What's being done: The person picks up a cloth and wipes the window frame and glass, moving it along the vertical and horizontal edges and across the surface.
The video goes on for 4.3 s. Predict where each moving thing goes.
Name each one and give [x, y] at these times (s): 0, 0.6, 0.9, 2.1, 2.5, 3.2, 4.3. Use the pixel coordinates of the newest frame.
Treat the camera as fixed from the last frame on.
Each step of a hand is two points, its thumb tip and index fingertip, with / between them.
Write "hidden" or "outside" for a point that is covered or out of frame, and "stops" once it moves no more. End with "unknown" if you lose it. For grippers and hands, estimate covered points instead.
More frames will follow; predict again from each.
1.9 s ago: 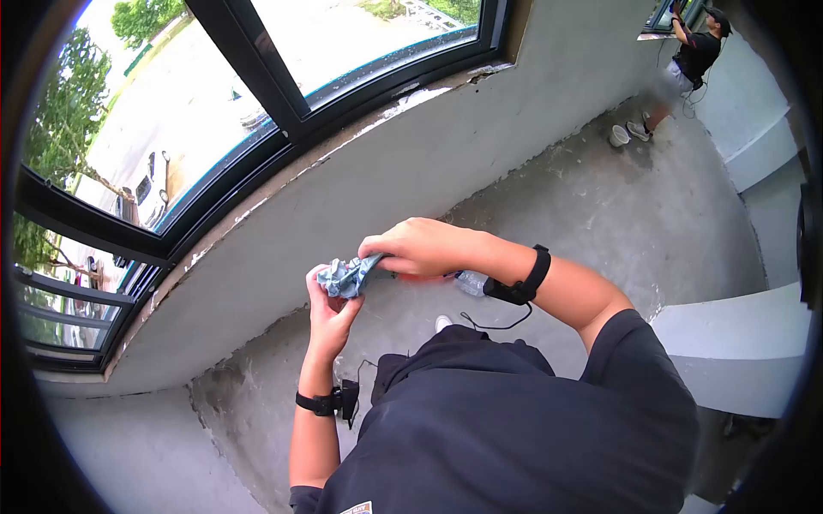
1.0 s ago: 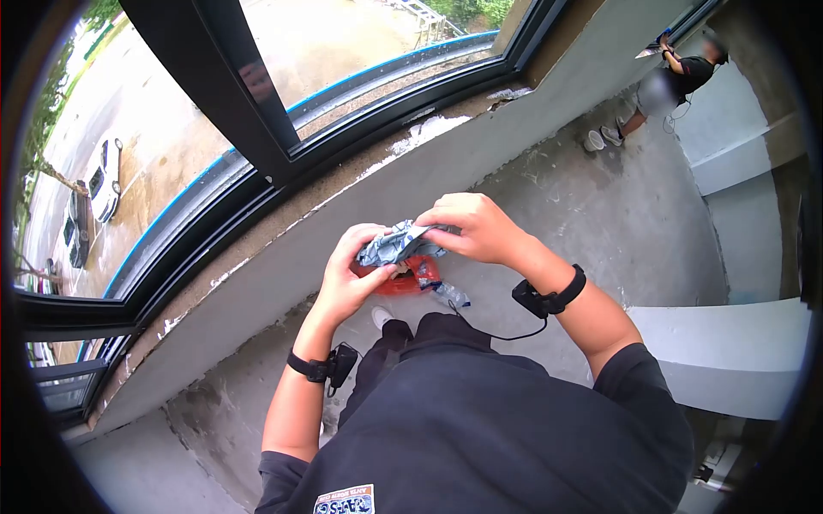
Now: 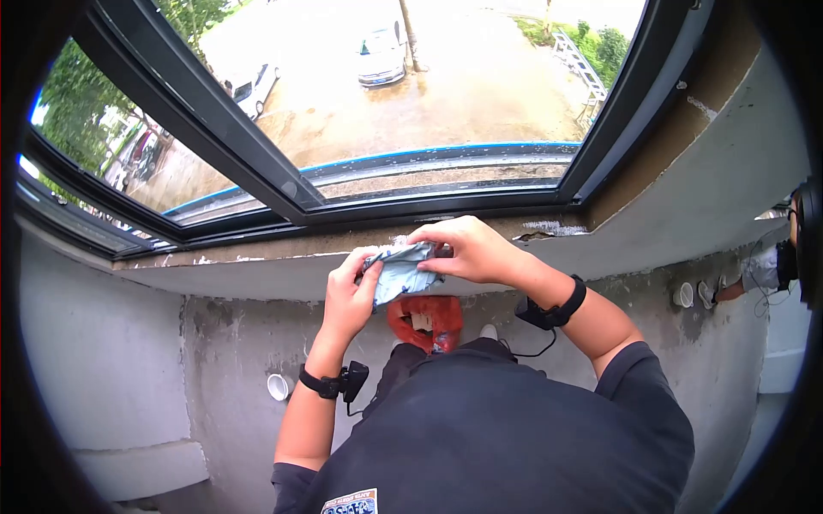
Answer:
blue-grey cloth: [404, 270] [325, 263] [309, 226] [319, 205] [315, 212] [312, 200] [199, 74]
left hand: [380, 262]/[379, 256] [308, 268]/[299, 241] [296, 241]/[280, 219] [323, 236]/[311, 216] [320, 253]/[315, 230] [321, 230]/[315, 208] [234, 125]/[212, 94]
right hand: [423, 271]/[411, 245] [353, 258]/[347, 235] [334, 224]/[336, 207] [329, 227]/[323, 207] [330, 224]/[326, 209] [326, 203]/[321, 198] [212, 61]/[218, 69]

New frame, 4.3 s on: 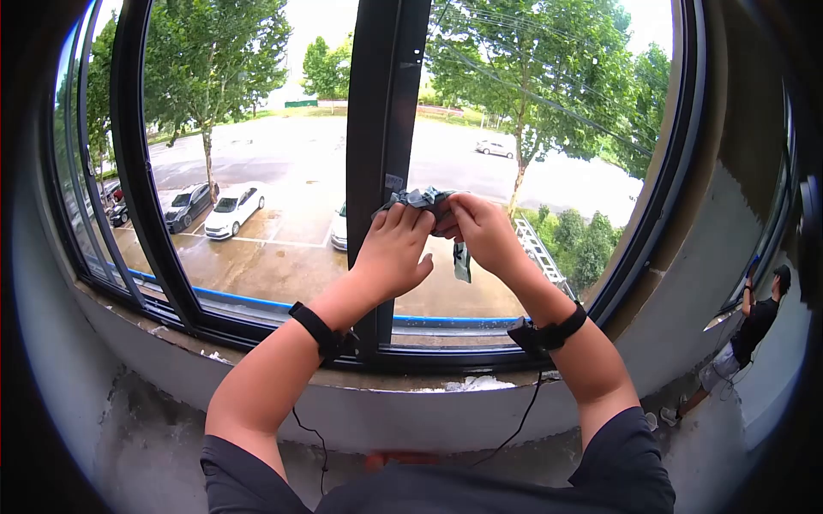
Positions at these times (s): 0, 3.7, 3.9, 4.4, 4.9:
blue-grey cloth: [422, 203] [501, 71] [498, 106] [424, 147] [410, 255]
left hand: [428, 257]/[426, 225] [453, 34]/[442, 17] [449, 65]/[448, 46] [425, 190]/[435, 168] [413, 291]/[421, 267]
right hand: [453, 206]/[442, 211] [464, 28]/[458, 27] [464, 56]/[466, 56] [442, 183]/[451, 168] [425, 276]/[434, 266]

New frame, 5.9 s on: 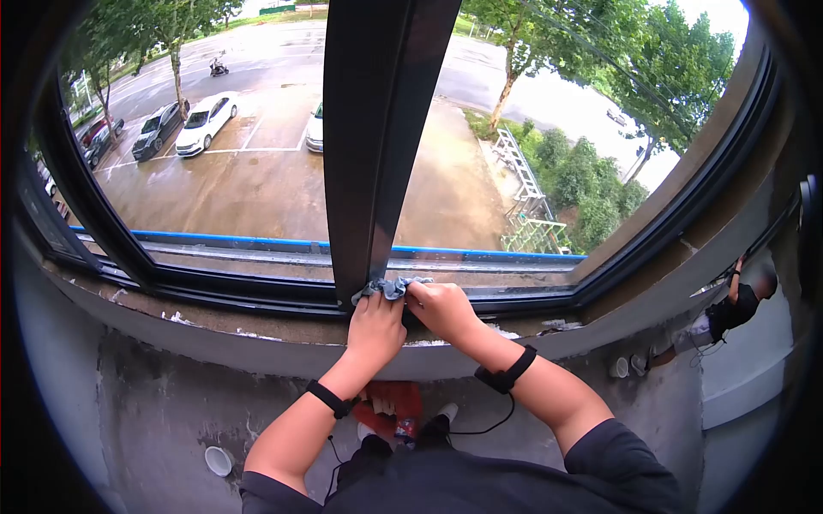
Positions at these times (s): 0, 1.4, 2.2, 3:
blue-grey cloth: [392, 288] [474, 250] [542, 89] hidden
left hand: [398, 323]/[396, 299] [466, 297]/[473, 265] [536, 184]/[541, 137] unknown
right hand: [409, 299]/[415, 295] [495, 263]/[498, 256] [562, 115]/[568, 110] unknown

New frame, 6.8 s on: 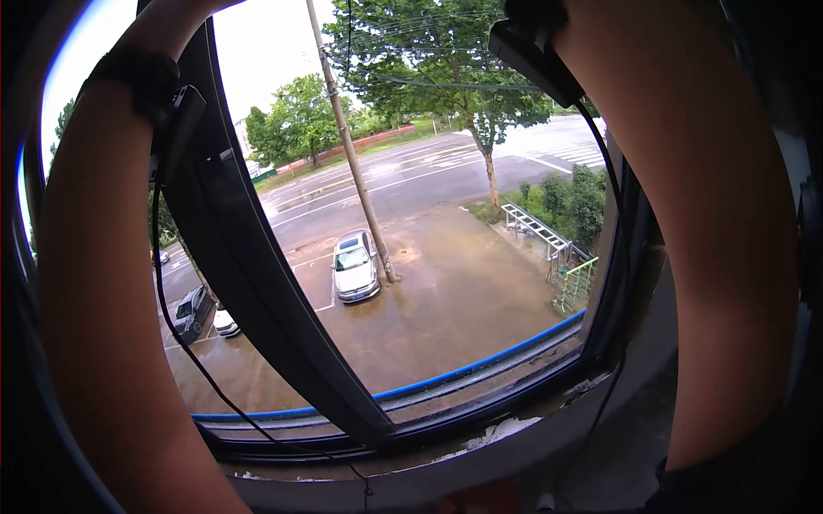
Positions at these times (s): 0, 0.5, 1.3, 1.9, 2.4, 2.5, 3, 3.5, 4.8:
blue-grey cloth: hidden hidden [475, 29] [416, 129] [443, 320] [452, 334] [462, 385] [468, 390] [467, 303]

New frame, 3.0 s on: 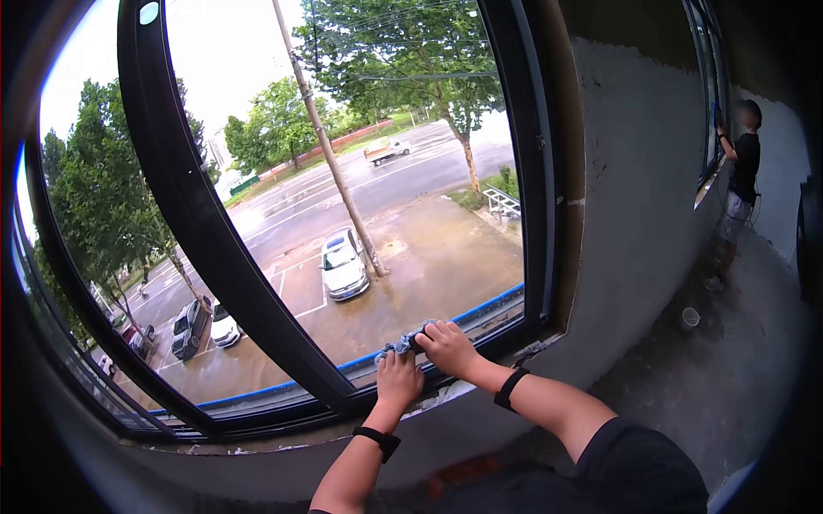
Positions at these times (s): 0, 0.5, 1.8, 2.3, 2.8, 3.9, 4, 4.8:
blue-grey cloth: [405, 344] [414, 351] [386, 272] [401, 314] [416, 353] [341, 308] [332, 302] [304, 304]
left hand: [420, 369]/[410, 357] [428, 377]/[417, 364] [398, 302]/[391, 297] [414, 340]/[407, 332] [429, 376]/[421, 364] [353, 333]/[346, 319] [345, 327]/[339, 314] [315, 324]/[310, 315]
right hand: [425, 346]/[422, 341] [432, 356]/[428, 348] [405, 285]/[403, 271] [421, 322]/[416, 311] [437, 360]/[432, 350] [362, 331]/[356, 309] [355, 325]/[348, 303] [331, 333]/[321, 306]

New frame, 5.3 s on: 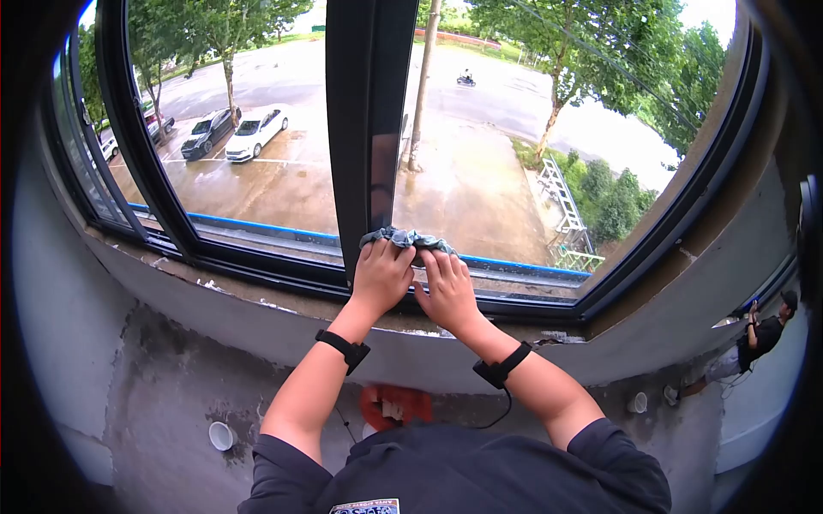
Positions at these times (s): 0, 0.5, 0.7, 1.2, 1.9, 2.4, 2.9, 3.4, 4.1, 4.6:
blue-grey cloth: [408, 242] [406, 278] [405, 277] [423, 230] [459, 171] [462, 231] [454, 281] [452, 286] [424, 224] [422, 183]
left hand: [407, 265]/[409, 254] [401, 304]/[403, 292] [401, 304]/[404, 292] [423, 259]/[422, 249] [462, 200]/[456, 198] [461, 258]/[457, 253] [448, 306]/[451, 295] [445, 308]/[448, 298] [426, 249]/[424, 243] [421, 217]/[416, 209]
right hand: [418, 283]/[423, 250] [418, 314]/[420, 286] [419, 312]/[421, 285] [433, 268]/[438, 240] [473, 204]/[475, 189] [475, 255]/[478, 242] [467, 301]/[471, 287] [463, 304]/[467, 289] [436, 254]/[441, 234] [436, 223]/[439, 199]

